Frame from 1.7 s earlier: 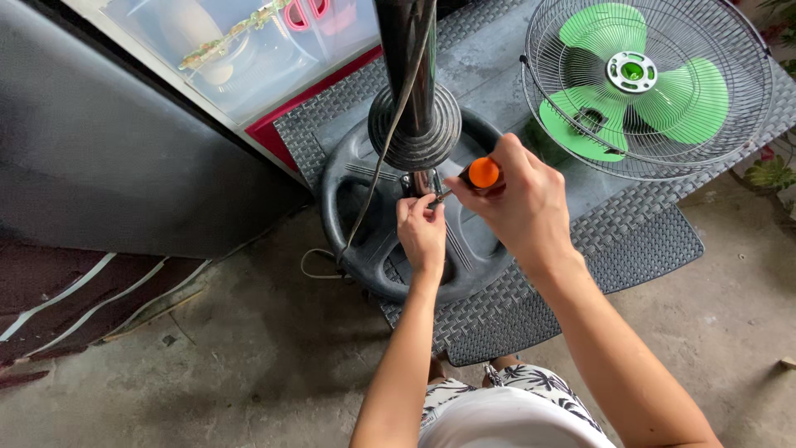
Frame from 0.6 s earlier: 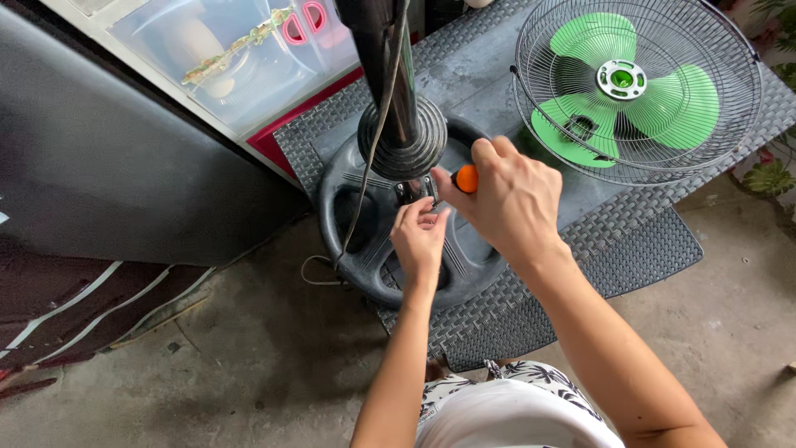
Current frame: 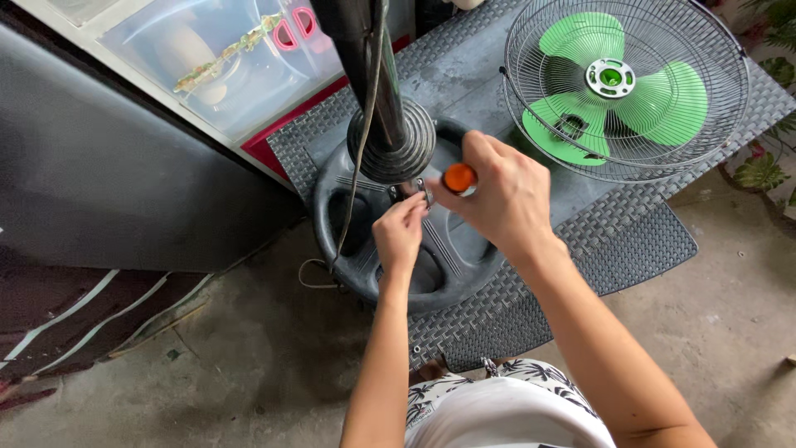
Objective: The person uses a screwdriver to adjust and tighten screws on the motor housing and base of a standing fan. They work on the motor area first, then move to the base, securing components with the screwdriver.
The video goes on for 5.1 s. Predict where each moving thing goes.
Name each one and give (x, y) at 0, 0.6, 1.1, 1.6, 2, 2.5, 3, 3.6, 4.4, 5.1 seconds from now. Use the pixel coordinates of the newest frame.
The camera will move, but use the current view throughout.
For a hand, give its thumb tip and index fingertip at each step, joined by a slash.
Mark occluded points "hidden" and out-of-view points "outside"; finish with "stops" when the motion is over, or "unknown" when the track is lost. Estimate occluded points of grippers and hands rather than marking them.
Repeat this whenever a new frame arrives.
large orange and black screwdriver: (456, 180) (459, 173) (405, 181) (427, 183) (458, 172) (531, 209) (476, 251) hidden hidden hidden
left hand: (420, 204)/(421, 193) (427, 212)/(419, 201) (418, 196)/(410, 196) (422, 198)/(417, 194) (426, 207)/(413, 192) (420, 209)/(418, 209) (378, 239)/(372, 242) (389, 239)/(402, 235) stops
right hand: (433, 181)/(475, 168) (448, 184)/(465, 151) (394, 211)/(386, 147) (445, 187)/(403, 178) (442, 183)/(456, 158) (562, 203)/(570, 204) (501, 264)/(504, 263) (416, 241)/(421, 222) (402, 225)/(404, 218) (404, 225)/(402, 207)

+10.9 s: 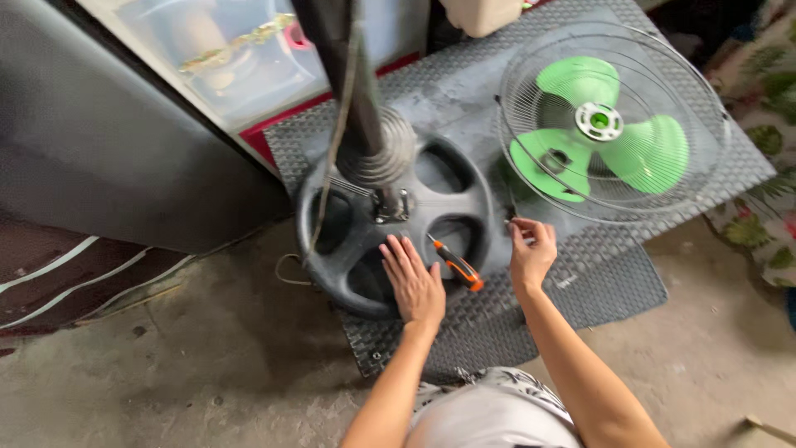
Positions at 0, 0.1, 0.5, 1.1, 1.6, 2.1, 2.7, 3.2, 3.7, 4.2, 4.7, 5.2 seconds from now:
large orange and black screwdriver: (456, 265) (456, 265) (456, 265) (449, 249) (497, 247) (400, 227) (371, 199) (366, 187) (367, 187) (369, 187) (369, 190) (355, 211)
small silver screw: (511, 221) (523, 227) (519, 238) (497, 234) stops
left hand: (437, 263)/(403, 238) (441, 274)/(407, 245) (448, 296)/(424, 263) (387, 217)/(379, 207) (393, 215)/(386, 215) (384, 227)/(378, 213) (383, 208)/(384, 199) (385, 203)/(384, 192) (385, 198)/(383, 192) (384, 200)/(381, 193) (385, 202)/(382, 193) (390, 202)/(384, 192)
right hand: (513, 226)/(517, 222) (521, 226)/(526, 220) (496, 235)/(502, 227) (455, 264)/(464, 239) (522, 249)/(529, 236) (445, 206)/(465, 177) (392, 196)/(410, 160) (370, 180)/(400, 158) (366, 180)/(396, 155) (363, 183)/(392, 157) (369, 193)/(387, 159) (365, 226)/(335, 185)

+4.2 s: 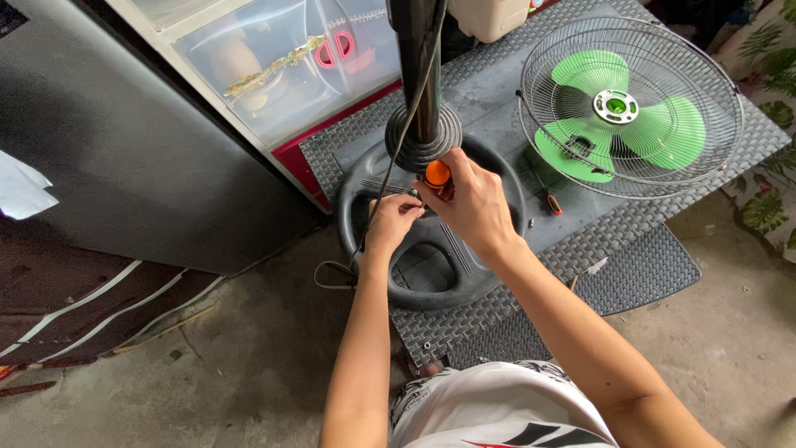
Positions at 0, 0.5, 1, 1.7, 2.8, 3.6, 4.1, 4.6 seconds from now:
large orange and black screwdriver: (437, 177) (434, 180) (421, 196) (457, 194) (500, 284) (493, 256) stops
left hand: (423, 207)/(420, 202) (425, 209)/(421, 201) (430, 208)/(424, 199) (415, 223)/(404, 221) (413, 235)/(425, 232) (417, 234)/(439, 230) stops
right hand: (416, 184)/(440, 161) (422, 193)/(438, 162) (422, 219)/(398, 184) (461, 203)/(454, 179) (512, 275)/(527, 273) (434, 220)/(434, 220) (432, 221)/(441, 223) (432, 228)/(430, 215)

